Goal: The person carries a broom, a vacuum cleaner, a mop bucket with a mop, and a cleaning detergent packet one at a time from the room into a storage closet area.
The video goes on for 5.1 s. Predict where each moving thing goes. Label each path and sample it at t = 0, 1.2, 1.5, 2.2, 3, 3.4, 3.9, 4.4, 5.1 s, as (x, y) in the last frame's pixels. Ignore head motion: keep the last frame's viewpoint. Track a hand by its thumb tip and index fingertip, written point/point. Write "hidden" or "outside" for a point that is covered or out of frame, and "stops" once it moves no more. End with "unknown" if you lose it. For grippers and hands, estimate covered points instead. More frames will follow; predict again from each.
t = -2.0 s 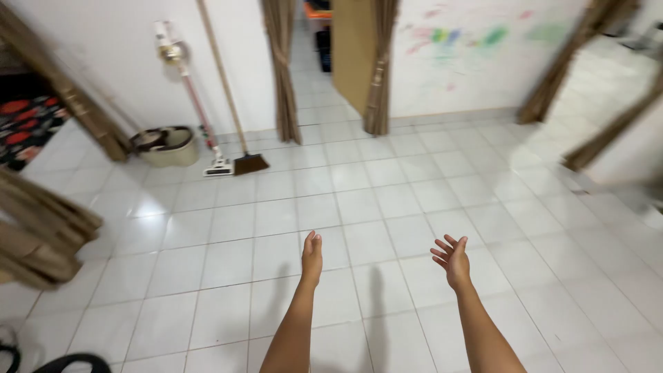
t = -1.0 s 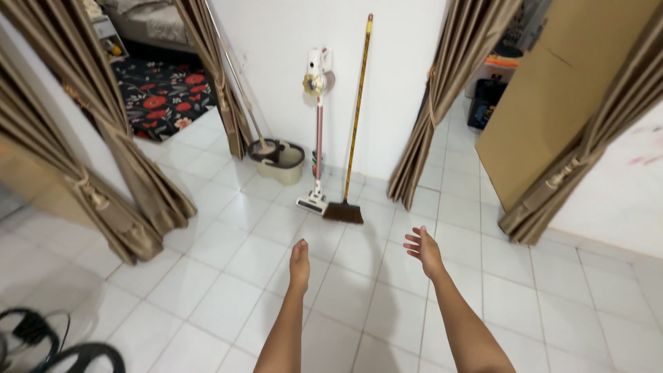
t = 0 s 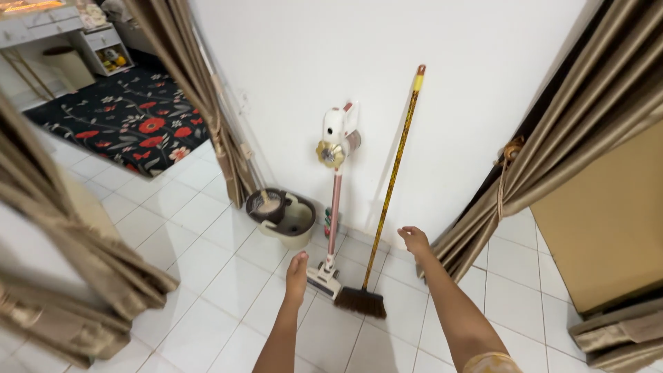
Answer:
broom with yellow leopard-print handle: (391, 190) (406, 223) (433, 243) outside outside outside outside outside hidden
left hand: (303, 255)/(306, 253) (396, 233)/(399, 228) (426, 260)/(430, 254) outside outside outside outside outside outside
right hand: (397, 229)/(402, 229) (405, 215)/(411, 216) (434, 230)/(441, 230) (570, 371)/outside outside outside outside outside unknown

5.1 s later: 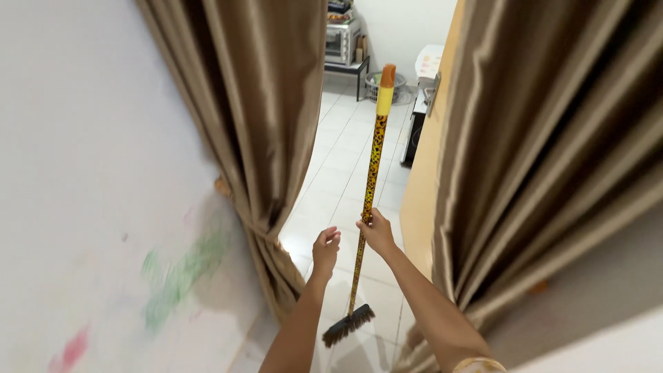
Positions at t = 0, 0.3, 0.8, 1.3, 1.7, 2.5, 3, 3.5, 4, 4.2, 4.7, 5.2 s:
broom with yellow leopard-print handle: (364, 231) (364, 178) (326, 127) (268, 108) (229, 90) (160, 76) (111, 78) (50, 82) (42, 89) (30, 102) outside outside
left hand: (338, 235)/(336, 228) (341, 184)/(342, 180) (304, 141)/(301, 139) (249, 128)/(248, 128) (217, 108)/(216, 109) (153, 111)/(150, 114) (111, 110)/(108, 113) (82, 130)/(78, 135) (117, 136)/(116, 143) (113, 135)/(112, 143) (86, 144)/(85, 155) (107, 142)/(105, 151)
right hand: (357, 221)/(363, 217) (359, 172)/(363, 169) (321, 124)/(322, 120) (264, 105)/(262, 101) (226, 86)/(223, 83) (153, 73)/(149, 70) (104, 76)/(99, 75) (49, 82)/(41, 81) (37, 87)/(23, 86) (29, 102)/(17, 101) (5, 138)/outside outside

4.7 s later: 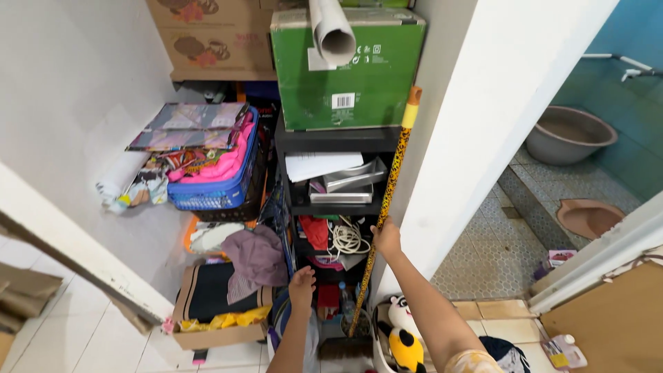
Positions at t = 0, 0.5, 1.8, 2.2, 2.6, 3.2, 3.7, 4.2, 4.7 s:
left hand: (309, 268)/(310, 264) (290, 280)/(291, 276) outside outside outside outside (38, 120)/(46, 119) (70, 94)/(78, 95) (110, 74)/(117, 76)
right hand: (372, 227)/(383, 222) (368, 217)/(383, 215) (86, 285)/(99, 260) (41, 244)/(53, 223) (14, 201)/(30, 184) (56, 155)/(78, 145) (103, 118)/(120, 111) (131, 95)/(146, 90) (164, 76)/(176, 74)

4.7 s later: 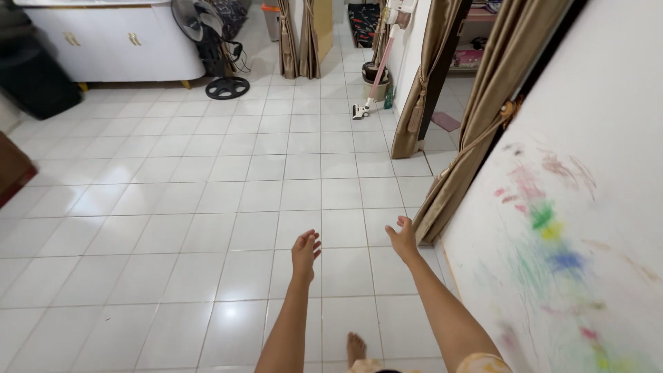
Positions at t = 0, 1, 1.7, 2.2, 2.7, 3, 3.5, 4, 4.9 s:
white and pink stick vacuum cleaner: (385, 54) (385, 54) (385, 54) (385, 54) (385, 54) (383, 77) (381, 77) (377, 72) (385, 78)
left hand: (311, 237)/(314, 231) (338, 144)/(340, 144) (355, 113)/(356, 114) (359, 96)/(360, 98) (361, 83)/(362, 85) (366, 85)/(366, 90) (374, 88)/(374, 94) (374, 79)/(374, 92) (387, 89)/(382, 99)
right hand: (386, 225)/(400, 216) (387, 143)/(397, 140) (400, 101)/(407, 99) (399, 78)/(407, 77) (405, 61)/(414, 53) (406, 66)/(412, 50) (402, 68)/(404, 63) (393, 65)/(395, 64) (392, 79)/(398, 79)

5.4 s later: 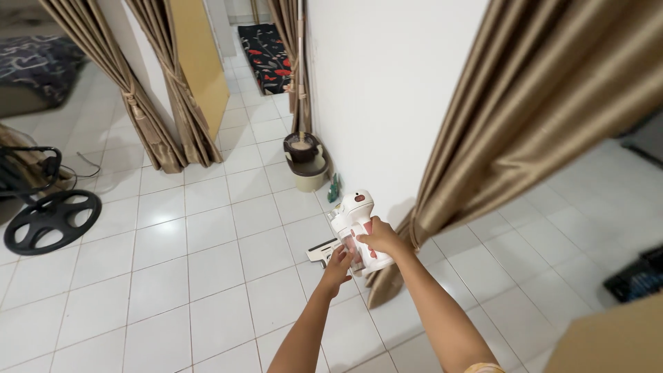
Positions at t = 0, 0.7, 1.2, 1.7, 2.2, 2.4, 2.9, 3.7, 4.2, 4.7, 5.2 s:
white and pink stick vacuum cleaner: (352, 238) (383, 302) outside outside outside outside outside outside outside hidden hidden
left hand: (352, 250)/(342, 247) (387, 302)/(380, 297) outside outside outside outside outside outside outside outside unknown
right hand: (359, 237)/(367, 231) (404, 312)/(417, 296) outside outside outside outside outside outside outside unknown

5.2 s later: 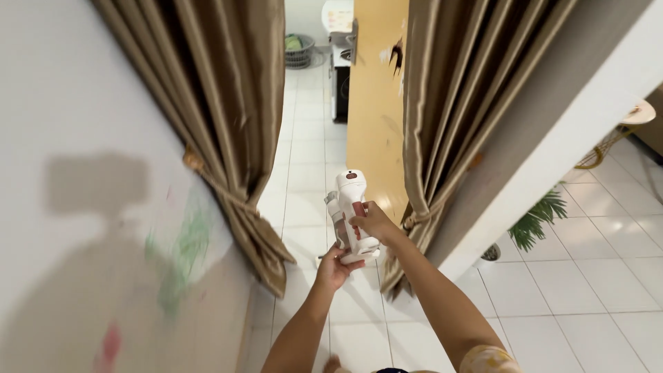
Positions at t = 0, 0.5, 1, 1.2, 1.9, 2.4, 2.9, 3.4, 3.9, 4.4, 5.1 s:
white and pink stick vacuum cleaner: (348, 223) (341, 153) (314, 126) (295, 116) (226, 72) (173, 68) (120, 84) (82, 85) (51, 92) (24, 111) outside
left hand: (341, 250)/(347, 238) (349, 173)/(343, 170) (328, 135)/(318, 139) (303, 123)/(302, 130) (222, 75)/(211, 81) (173, 72)/(160, 79) (131, 93)/(119, 106) (91, 97)/(74, 113) (65, 98)/(40, 118) (34, 101)/(23, 126) outside/(13, 148)
right hand: (351, 220)/(359, 209) (354, 147)/(354, 140) (331, 112)/(326, 107) (313, 96)/(309, 93) (234, 48)/(230, 50) (171, 44)/(163, 44) (117, 59)/(110, 60) (56, 62)/(43, 62) (2, 71)/outside outside outside

